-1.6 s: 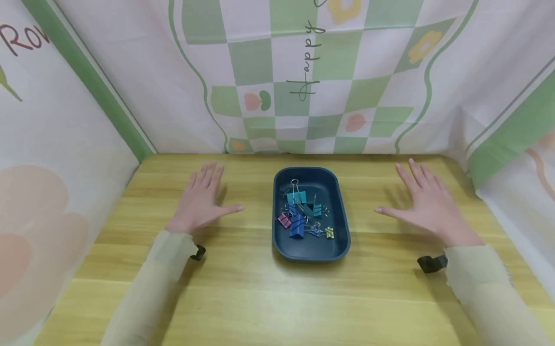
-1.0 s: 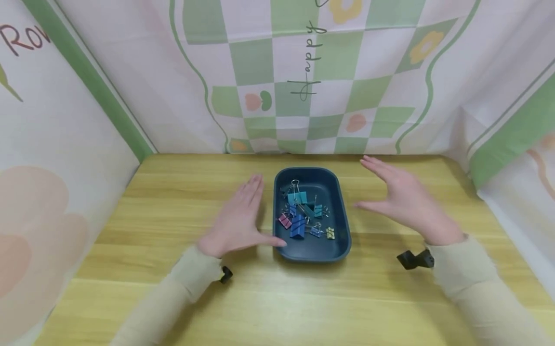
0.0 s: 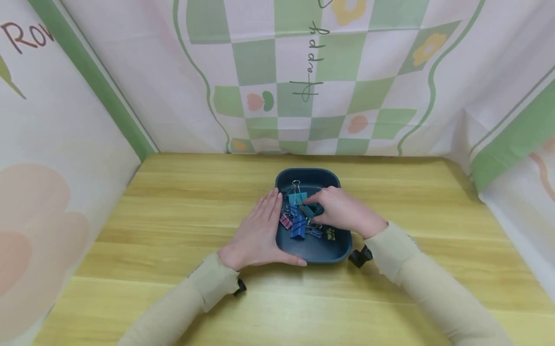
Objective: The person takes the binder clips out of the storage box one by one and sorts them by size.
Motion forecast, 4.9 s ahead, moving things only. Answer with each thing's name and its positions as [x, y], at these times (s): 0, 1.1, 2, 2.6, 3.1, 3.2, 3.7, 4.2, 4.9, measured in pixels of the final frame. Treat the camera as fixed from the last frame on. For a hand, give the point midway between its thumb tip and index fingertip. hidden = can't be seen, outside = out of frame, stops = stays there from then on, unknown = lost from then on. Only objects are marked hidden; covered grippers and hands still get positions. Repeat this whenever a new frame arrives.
dark blue storage box: hidden [312, 215] [303, 211] [297, 209] stops
large teal binder clip: [308, 211] [322, 188] [360, 167] [361, 170] [359, 180] stops
right hand: [319, 213] [338, 187] [375, 168] [377, 172] [374, 181] [374, 181] [374, 168] [353, 160] [315, 192]

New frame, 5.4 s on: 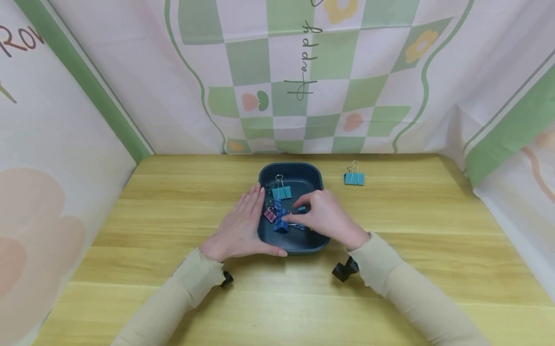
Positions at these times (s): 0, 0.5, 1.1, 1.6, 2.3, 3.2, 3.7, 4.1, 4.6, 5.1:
large blue binder clip: [282, 222] [286, 223] [288, 224] [288, 224] [301, 199] [366, 164] [384, 167] [386, 176] stops
right hand: [299, 215] [299, 208] [303, 224] [305, 226] [317, 200] [382, 167] [400, 170] [401, 180] stops

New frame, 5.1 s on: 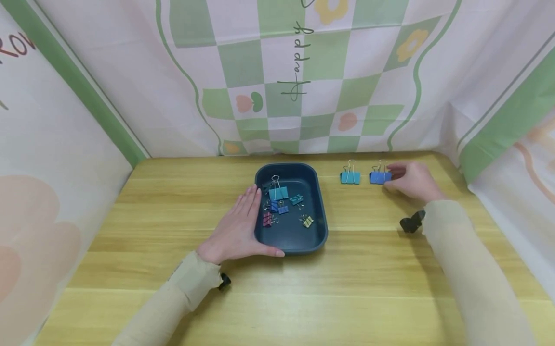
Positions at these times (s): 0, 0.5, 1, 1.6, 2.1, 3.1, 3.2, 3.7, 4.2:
large teal binder clip: [278, 193] [278, 193] [278, 193] [278, 193] [278, 193] [277, 195] [277, 195] [277, 192] [279, 179]
right hand: [396, 176] [394, 157] [365, 150] [316, 170] [293, 176] [293, 194] [293, 194] [292, 193] [295, 182]

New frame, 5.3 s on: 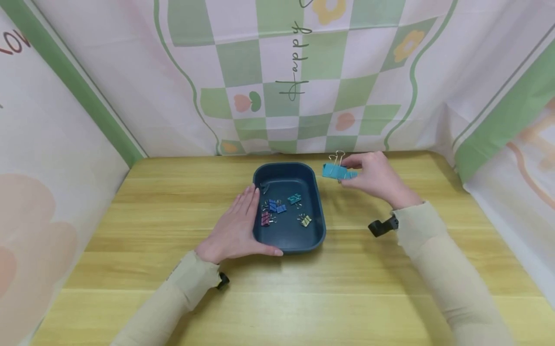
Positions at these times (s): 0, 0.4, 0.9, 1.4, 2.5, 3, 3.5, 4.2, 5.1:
large teal binder clip: [334, 171] [353, 175] [378, 179] [398, 180] stops
right hand: [352, 174] [369, 177] [396, 183] [415, 184] [415, 178] [415, 172] [409, 150] [362, 155] [295, 199]

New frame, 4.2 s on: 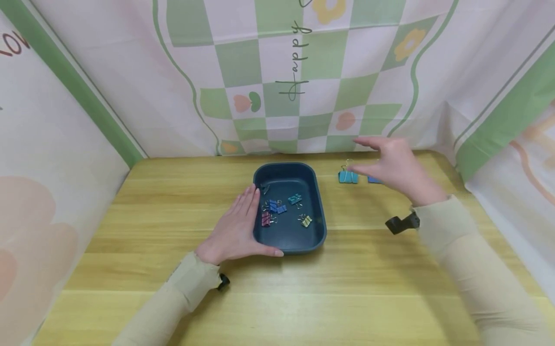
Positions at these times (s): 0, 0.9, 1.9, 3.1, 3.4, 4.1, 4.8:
pink binder clip: [266, 219] [266, 219] [266, 219] [270, 226] [272, 224] [281, 208] [304, 189]
right hand: [363, 155] [296, 199] [282, 213] [285, 229] [287, 229] [297, 213] [321, 195]

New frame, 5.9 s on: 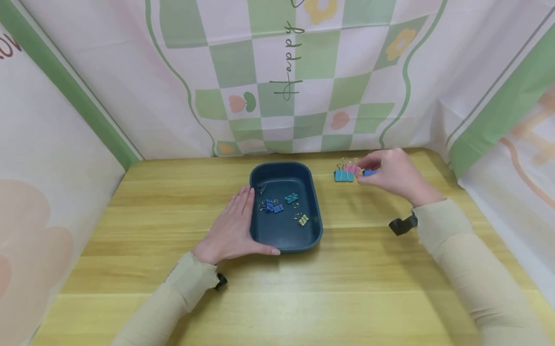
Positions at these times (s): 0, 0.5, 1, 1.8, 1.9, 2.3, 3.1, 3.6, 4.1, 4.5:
pink binder clip: [352, 168] [348, 192] stops
small blue binder clip: [270, 206] [270, 206] [270, 206] [270, 206] [270, 206] [270, 206] [270, 206] [270, 206] [270, 206] [271, 217]
right hand: [369, 173] [365, 195] [364, 197] [360, 180] [358, 177] [337, 176] [288, 202] [281, 208] [281, 208] [281, 213]

